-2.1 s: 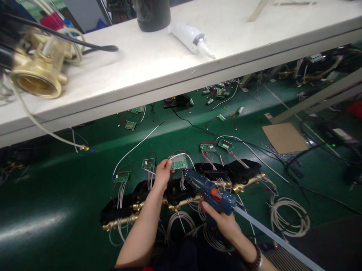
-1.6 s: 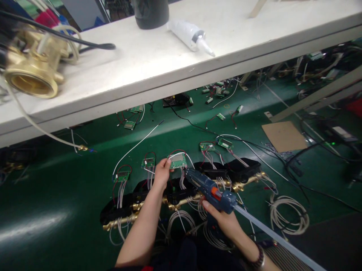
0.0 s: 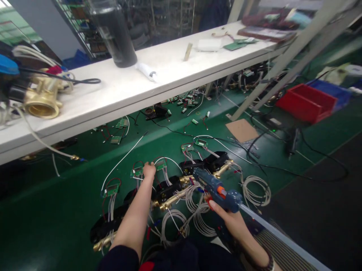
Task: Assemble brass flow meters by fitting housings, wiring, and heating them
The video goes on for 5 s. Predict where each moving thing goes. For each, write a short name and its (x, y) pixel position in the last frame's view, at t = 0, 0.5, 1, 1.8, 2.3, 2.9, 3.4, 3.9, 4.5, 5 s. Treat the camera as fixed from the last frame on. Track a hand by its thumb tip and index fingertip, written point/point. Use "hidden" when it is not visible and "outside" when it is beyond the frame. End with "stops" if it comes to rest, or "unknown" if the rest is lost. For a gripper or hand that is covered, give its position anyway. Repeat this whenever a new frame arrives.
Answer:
blue hot glue gun: (218, 191) (260, 175) (247, 155) (229, 159) (224, 158) (224, 158) (228, 156) (229, 156) (232, 155) hidden
green circuit board with display: (188, 148) hidden hidden (190, 143) (190, 143) (189, 144) (189, 145) (189, 144) (180, 145) hidden
left hand: (154, 159)/(152, 159) (197, 144)/(192, 145) (187, 143)/(182, 145) (189, 144)/(183, 142) (189, 145)/(183, 143) (189, 145)/(182, 144) (188, 146)/(182, 144) (188, 145)/(182, 144) (179, 144)/(177, 146) (196, 134)/(195, 135)
right hand: (210, 202)/(207, 198) (249, 180)/(242, 180) (243, 162)/(235, 163) (227, 164)/(220, 168) (221, 164)/(217, 167) (222, 164)/(217, 167) (225, 162)/(220, 166) (225, 162)/(220, 165) (228, 161)/(222, 164) (246, 113)/(240, 113)

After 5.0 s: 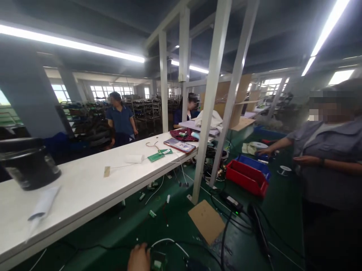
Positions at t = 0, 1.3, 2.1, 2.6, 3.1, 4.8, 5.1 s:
blue hot glue gun: hidden outside outside outside outside (230, 235) (231, 266)
green circuit board with display: (158, 261) (171, 255) (169, 256) (169, 257) (168, 256) outside outside
left hand: (149, 251)/(150, 249) (166, 244)/(165, 248) (165, 245)/(164, 249) (165, 245)/(163, 250) (164, 245)/(162, 251) outside unknown
right hand: (193, 215)/(191, 210) outside outside outside outside (221, 225)/(220, 226) unknown

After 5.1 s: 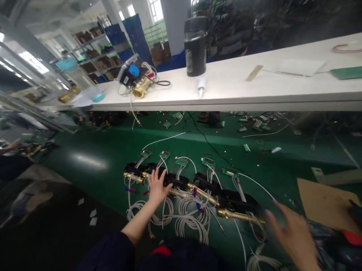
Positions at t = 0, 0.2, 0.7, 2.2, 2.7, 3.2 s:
brass flow meter with black housing: (135, 172) (133, 172) (132, 170) (91, 169) (71, 158) (61, 147)
brass flow meter with black housing: (153, 172) (157, 174) (159, 173) (118, 171) (96, 161) (80, 151)
brass flow meter with black housing: (178, 185) (178, 185) (176, 184) (118, 179) (93, 166) (73, 154)
brass flow meter with black housing: (207, 190) (207, 190) (207, 188) hidden hidden (87, 155)
brass flow meter with black housing: (240, 207) (235, 206) (230, 204) hidden hidden (85, 154)
green circuit board with display: (182, 162) (182, 162) (182, 160) (131, 161) (106, 153) (86, 144)
green circuit board with display: (209, 162) (209, 162) (207, 161) hidden hidden (94, 145)
green circuit board with display: (230, 172) (230, 172) (229, 170) hidden hidden (102, 146)
left hand: (169, 184)/(165, 170) (151, 180)/(149, 168) (148, 177)/(149, 167) (107, 171)/(106, 164) (84, 160)/(85, 154) (69, 150)/(71, 145)

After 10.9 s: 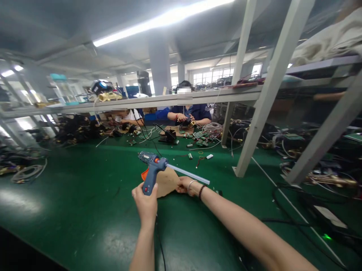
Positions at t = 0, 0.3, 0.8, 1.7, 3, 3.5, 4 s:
blue hot glue gun: (153, 167) (156, 171) (160, 177) stops
brown cardboard square: (167, 182) (148, 173) stops
black electric screwdriver: outside outside outside outside outside (207, 215) (263, 193)
left hand: (154, 184)/(146, 184) (157, 185)/(151, 184) (182, 194)/(175, 185) outside outside (235, 232)/(221, 215) (262, 219)/(265, 201)
right hand: (170, 178)/(170, 181) (168, 182)/(168, 178) (259, 230)/(262, 239) outside outside (263, 256)/(248, 248) (281, 240)/(259, 202)

